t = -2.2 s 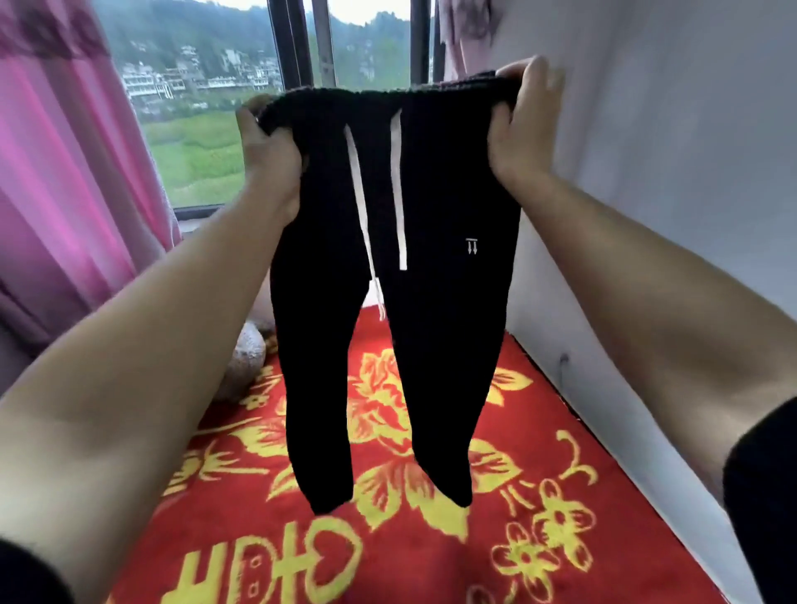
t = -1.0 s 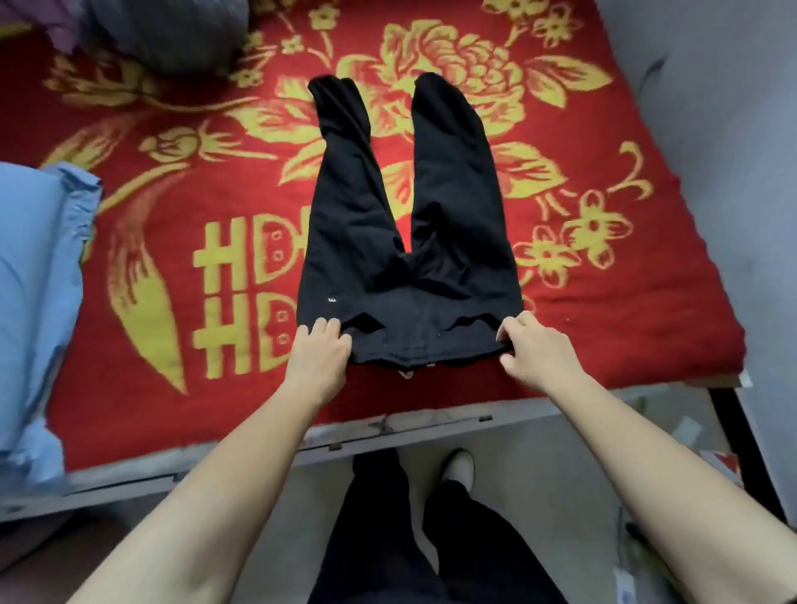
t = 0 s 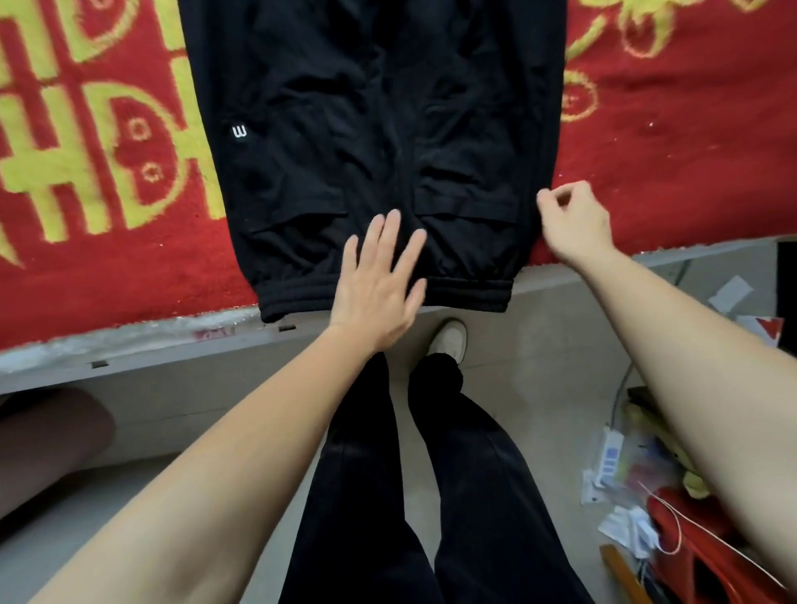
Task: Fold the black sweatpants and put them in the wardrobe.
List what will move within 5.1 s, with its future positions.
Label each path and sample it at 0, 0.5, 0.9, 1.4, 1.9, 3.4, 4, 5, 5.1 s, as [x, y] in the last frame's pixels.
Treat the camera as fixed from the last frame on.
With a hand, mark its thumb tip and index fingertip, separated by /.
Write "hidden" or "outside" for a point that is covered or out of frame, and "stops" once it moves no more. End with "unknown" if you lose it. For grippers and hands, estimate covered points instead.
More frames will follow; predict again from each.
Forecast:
black sweatpants with white drawstrings: [384, 125] [383, 140] [381, 129] [264, 77] [260, 154] [297, 23] outside outside outside
left hand: [423, 280]/[412, 230] [517, 266]/[475, 254] [502, 254]/[486, 257] [278, 236]/[278, 238] [222, 250]/[236, 265] outside outside outside outside
right hand: [542, 190]/[547, 202] [560, 123]/[551, 122] [536, 110]/[539, 105] [275, 32]/[249, 10] [244, 106]/[244, 84] outside outside outside outside

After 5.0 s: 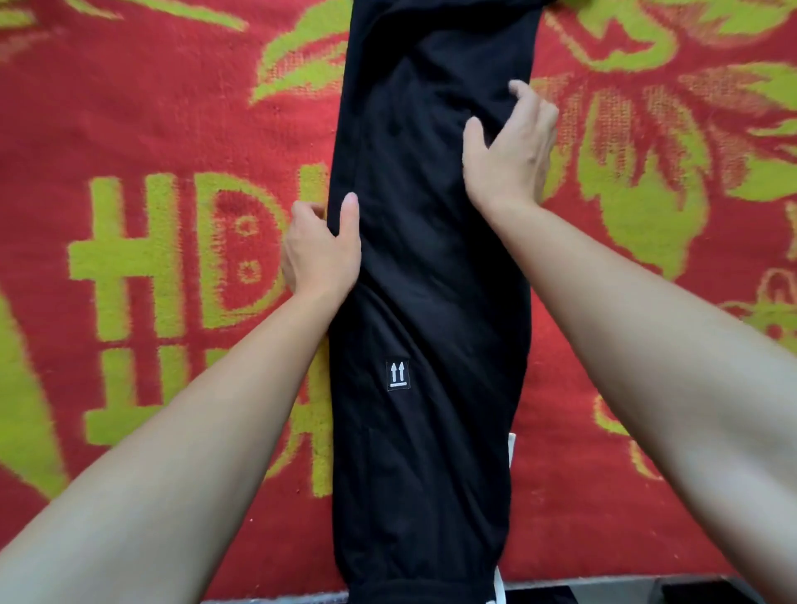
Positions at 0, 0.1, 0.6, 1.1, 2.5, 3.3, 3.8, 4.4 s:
black sweatpants with white drawstrings: [430, 280] [429, 274] [410, 251] [403, 189] [399, 125] [402, 136] [406, 287] [413, 298]
left hand: [346, 194]/[322, 211] [354, 175]/[337, 204] [328, 104]/[286, 77] [353, 46]/[320, 8] [311, 50]/[304, 9] [321, 44]/[309, 16] [231, 127]/[265, 154] [339, 182]/[333, 185]
right hand: [477, 118]/[513, 87] [485, 127]/[528, 109] [470, 72]/[488, 50] outside outside outside [430, 229]/[382, 181] [438, 183]/[434, 196]

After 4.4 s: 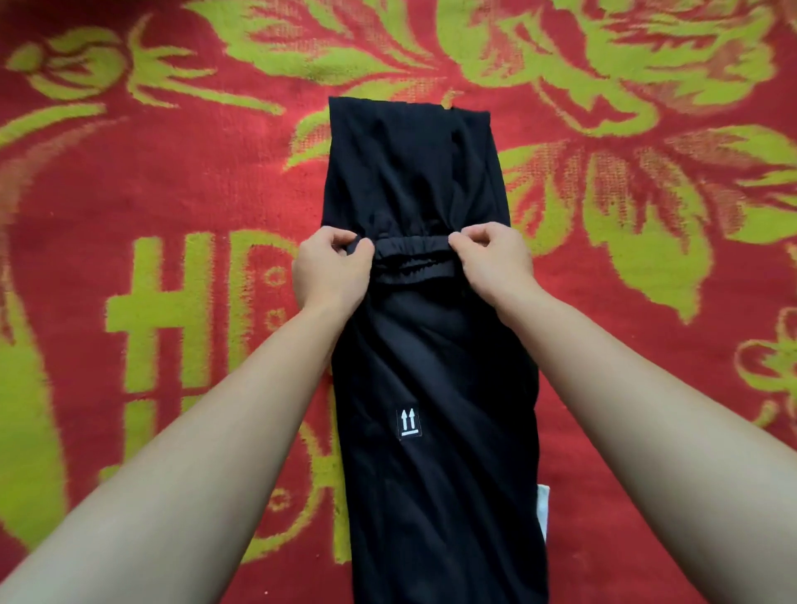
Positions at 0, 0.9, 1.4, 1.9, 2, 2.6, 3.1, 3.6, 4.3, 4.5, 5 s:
black sweatpants with white drawstrings: [436, 342] [432, 332] [430, 324] [432, 324] [433, 325] [430, 324] [431, 319] [431, 334] [449, 477] [444, 474] [440, 468]
left hand: [365, 236]/[359, 239] [369, 229]/[357, 235] [338, 204]/[352, 232] [385, 232]/[373, 240] [373, 237]/[365, 245] [326, 175]/[323, 196] [372, 127]/[369, 139] [379, 162]/[365, 126] [359, 468]/[375, 438] [350, 362]/[332, 353] [364, 341]/[360, 365]
right hand: [456, 234]/[452, 246] [484, 121]/[493, 131] [445, 139]/[455, 150] [448, 191]/[465, 224] [447, 208]/[459, 234] [449, 131]/[446, 143] [425, 149]/[461, 159] [486, 159]/[488, 125] [565, 454]/[525, 425] [499, 348]/[515, 394] [522, 334]/[535, 302]

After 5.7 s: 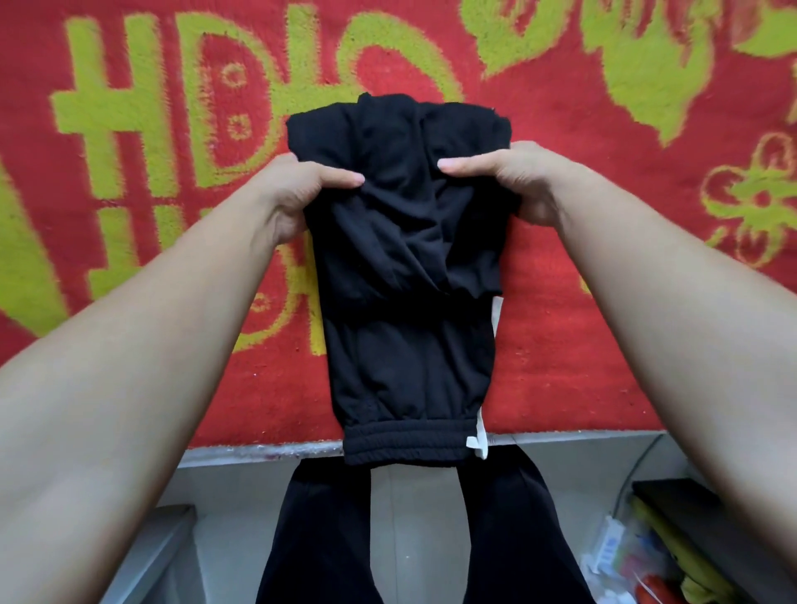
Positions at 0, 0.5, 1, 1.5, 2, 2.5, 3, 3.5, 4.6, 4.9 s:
black sweatpants with white drawstrings: [405, 262] [399, 140] [404, 263] [411, 252] [407, 256] [406, 256] [407, 260] [403, 256] hidden hidden
left hand: [366, 189]/[345, 170] [332, 61]/[326, 11] [279, 357]/[317, 305] [381, 284]/[315, 283] [382, 289]/[304, 285] [372, 287]/[307, 286] [374, 283]/[308, 284] [371, 284]/[331, 285] unknown
right hand: [438, 178]/[447, 171] [490, 59]/[508, 1] [526, 355]/[488, 301] [442, 383]/[490, 373] [442, 291]/[429, 305] [539, 285]/[526, 289] [415, 384]/[440, 391] [449, 272]/[470, 286] unknown

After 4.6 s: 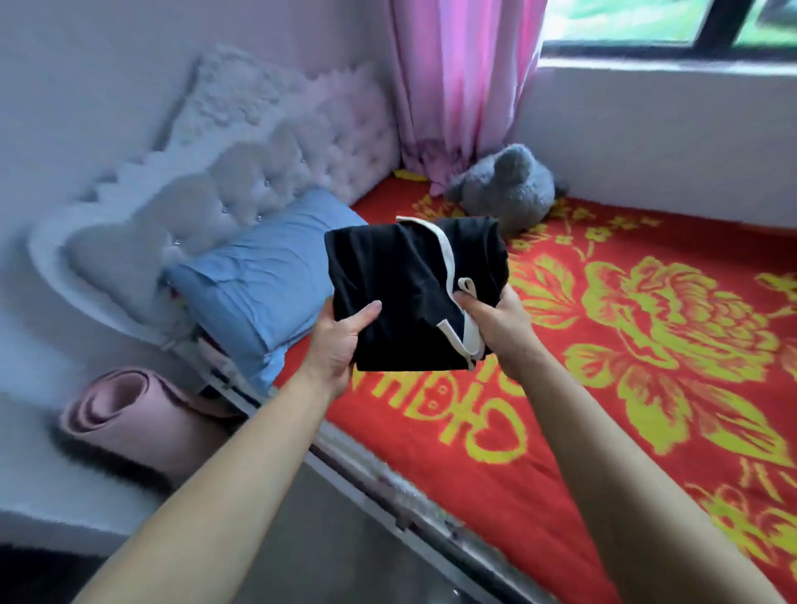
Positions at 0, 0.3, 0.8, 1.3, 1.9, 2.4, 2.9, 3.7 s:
black sweatpants with white drawstrings: [413, 294] outside hidden hidden hidden hidden hidden hidden
left hand: [382, 308]/[373, 286] outside unknown
right hand: [454, 296]/[462, 271] outside unknown

